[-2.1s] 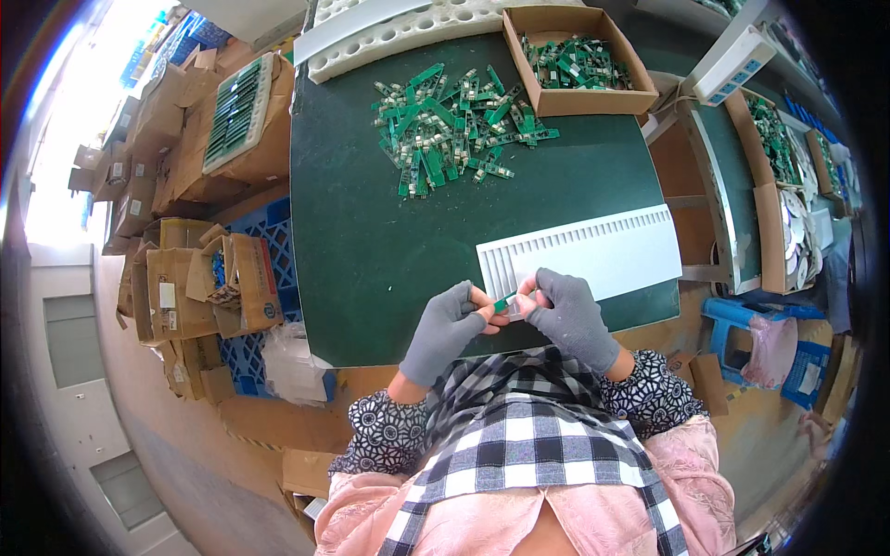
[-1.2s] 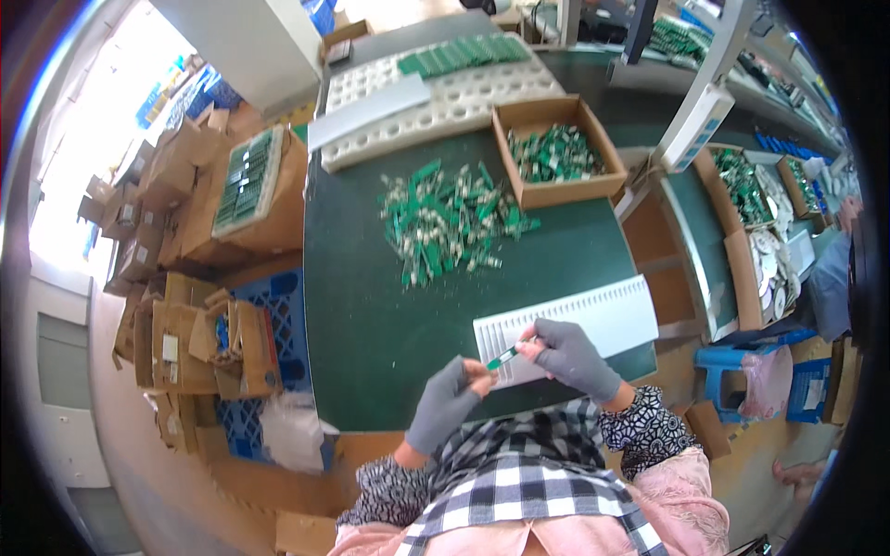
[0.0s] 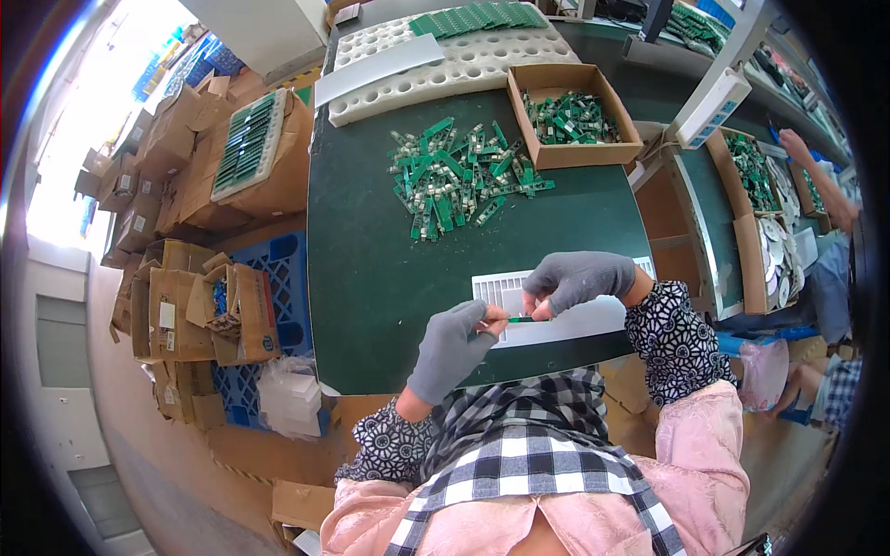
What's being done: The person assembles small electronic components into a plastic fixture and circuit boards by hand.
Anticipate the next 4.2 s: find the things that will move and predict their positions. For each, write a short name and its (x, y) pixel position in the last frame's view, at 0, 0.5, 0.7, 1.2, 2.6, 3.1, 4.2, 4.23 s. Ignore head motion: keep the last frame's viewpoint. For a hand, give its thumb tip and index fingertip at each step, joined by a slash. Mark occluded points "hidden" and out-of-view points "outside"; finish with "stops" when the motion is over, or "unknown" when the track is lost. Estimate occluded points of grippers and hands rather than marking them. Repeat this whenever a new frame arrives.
white label sheet: (567, 314) (556, 281) (556, 281) (568, 286) stops
small green circuit board: (521, 320) (527, 352) (527, 353) (528, 344) (506, 327) (581, 129) hidden hidden
small green circuit board: (489, 211) (489, 211) (489, 211) (489, 211) (489, 211) (489, 211) (538, 365) (537, 366)
left hand: (500, 325)/(500, 316) (507, 365)/(503, 362) (506, 365)/(503, 362) (506, 361)/(504, 356) (490, 339)/(492, 337) (497, 248)/(487, 233) (511, 373)/(513, 367) (513, 373)/(512, 368)
right hand: (538, 321)/(535, 319) (532, 289)/(531, 278) (511, 292)/(508, 286) (527, 316)/(530, 306) (516, 329)/(525, 325) (595, 159)/(586, 167) (532, 330)/(528, 321) (531, 333)/(527, 324)

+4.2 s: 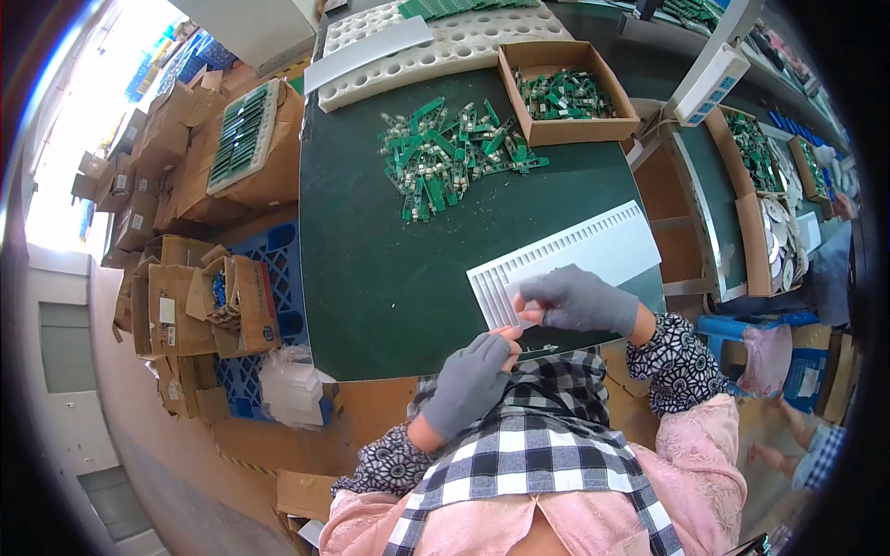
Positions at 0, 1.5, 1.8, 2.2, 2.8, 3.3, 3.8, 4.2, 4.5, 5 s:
small green circuit board: (537, 349) (503, 308) (504, 310) (504, 303) hidden hidden hidden hidden hidden hidden
small green circuit board: (530, 164) (530, 164) (530, 164) (530, 164) (523, 192) (515, 218) (515, 304) (525, 325) (528, 323) (511, 306)
left hand: (511, 356)/(511, 350) (486, 322)/(490, 320) (486, 323)/(491, 320) (488, 317)/(491, 316) (491, 340)/(486, 316) (493, 274)/(499, 264) (489, 319)/(490, 317) (502, 340)/(502, 331) (502, 340)/(502, 334) (492, 317)/(496, 316)
right hand: (530, 314)/(525, 305) (517, 307)/(522, 305) (514, 306)/(520, 305) (513, 302)/(523, 296) (540, 151)/(550, 131) (527, 225)/(507, 227) (540, 247)/(529, 239) (504, 283)/(506, 275) (507, 289)/(508, 283) (530, 298)/(533, 303)

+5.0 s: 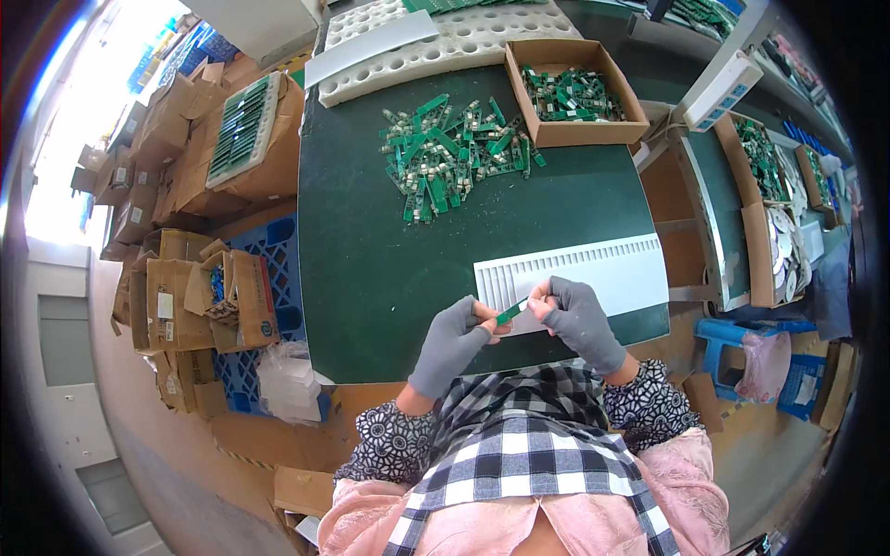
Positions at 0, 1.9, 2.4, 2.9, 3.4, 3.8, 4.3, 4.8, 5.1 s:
small green circuit board: (526, 157) (521, 152) (532, 240) (539, 254) (525, 334) (522, 334) (508, 325) stops
left hand: (494, 322)/(497, 322) (512, 175)/(504, 167) (503, 246)/(505, 227) (513, 284)/(520, 278) (500, 345)/(501, 336) (501, 344)/(500, 334) (493, 334)/(492, 336) stops
right hand: (533, 304)/(535, 309) (561, 196)/(559, 193) (527, 247)/(520, 265) (538, 256)/(522, 254) (519, 300)/(519, 293) (530, 302)/(532, 295) (522, 324)/(526, 322) (519, 331)/(524, 328) (517, 328)/(522, 323)

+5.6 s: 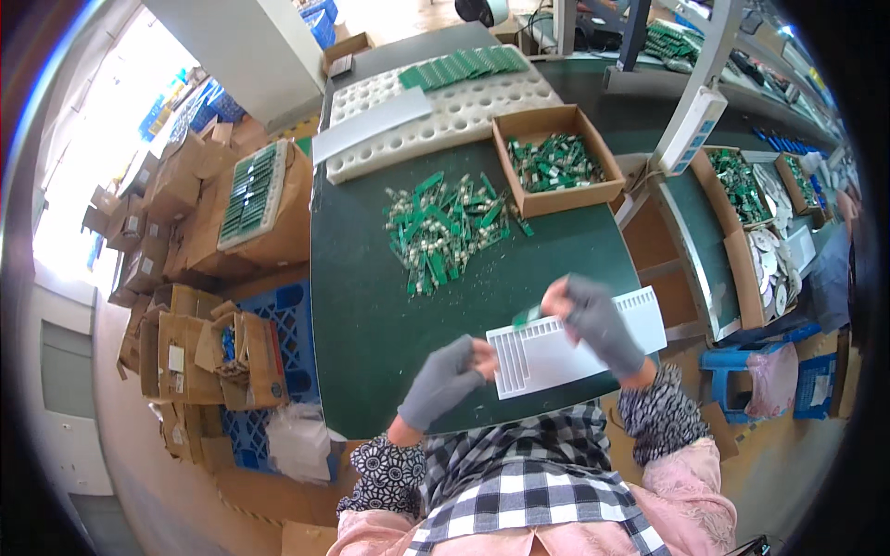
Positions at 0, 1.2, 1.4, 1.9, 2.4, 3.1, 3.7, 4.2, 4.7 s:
small green circuit board: (521, 222) (519, 321) (513, 356) (533, 400) (538, 403) (513, 380) (513, 381) (510, 377) hidden
left hand: (488, 362)/(488, 357) (495, 339)/(506, 337) (483, 372)/(491, 370) (516, 416)/(517, 408) (519, 415)/(519, 409) (500, 387)/(501, 391) (500, 388)/(501, 393) (497, 386)/(498, 388) (434, 288)/(418, 274)
right hand: (546, 301)/(545, 305) (522, 304)/(515, 311) (542, 308)/(530, 307) (532, 377)/(534, 372) (529, 383)/(529, 374) (525, 379)/(528, 375) (524, 381)/(529, 378) (528, 366)/(536, 351) (576, 186)/(580, 180)

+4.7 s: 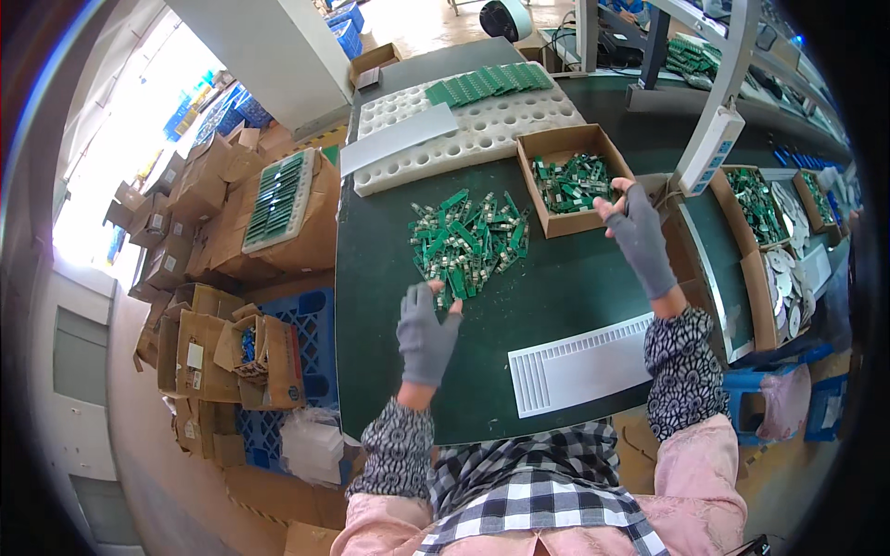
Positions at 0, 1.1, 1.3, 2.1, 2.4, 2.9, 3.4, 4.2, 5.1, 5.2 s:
small green circuit board: hidden (536, 334) (513, 342) (548, 408) (565, 419) (564, 408) (533, 388) (529, 389) (564, 273) (582, 206)
left hand: (454, 306)/(439, 292) (525, 351)/(530, 340) (511, 366)/(517, 356) (521, 419)/(522, 415) (543, 431)/(542, 422) (539, 421)/(537, 419) (518, 397)/(521, 396) (517, 395)/(520, 395) (500, 365)/(499, 358) (488, 330)/(486, 318)
right hand: (594, 211)/(598, 204) (541, 344)/(546, 331) (545, 344)/(546, 348) (568, 350)/(564, 345) (553, 359)/(553, 353) (560, 373)/(563, 361) (548, 391)/(550, 392) (541, 390)/(546, 388) (589, 272)/(586, 284) (601, 223)/(599, 230)

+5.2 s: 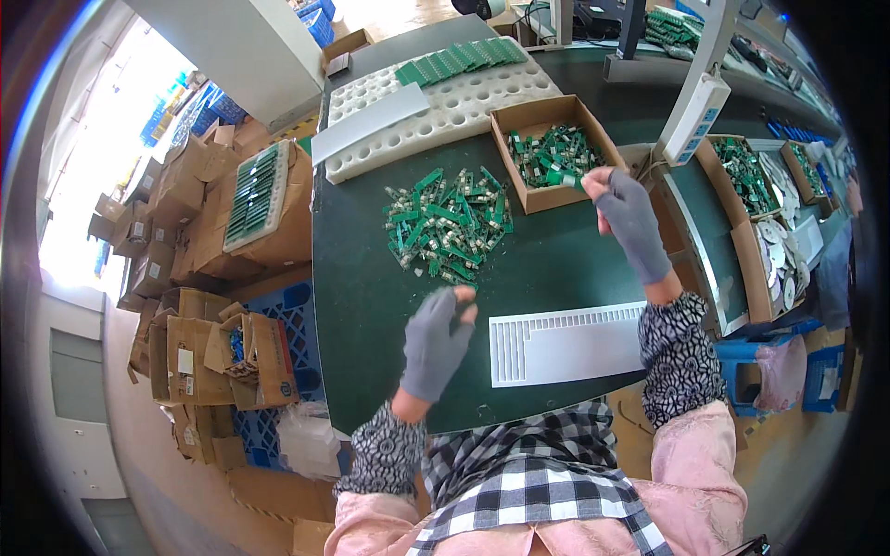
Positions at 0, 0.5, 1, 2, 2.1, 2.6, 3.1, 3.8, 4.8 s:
small green circuit board: (459, 279) (493, 287) (514, 346) (547, 390) (537, 385) (519, 374) (518, 375) (523, 374) hidden
left hand: (472, 313)/(469, 300) (475, 298)/(476, 289) (491, 352)/(495, 352) (522, 400)/(522, 393) (517, 399)/(517, 392) (505, 382)/(507, 383) (505, 383)/(507, 384) (509, 384)/(511, 386) (445, 278)/(448, 264)
right hand: (586, 196)/(583, 203) (517, 293)/(507, 305) (530, 338)/(527, 342) (534, 353)/(535, 346) (540, 354)/(543, 349) (532, 373)/(535, 370) (528, 375)/(533, 371) (536, 357)/(544, 352) (502, 307)/(502, 291)

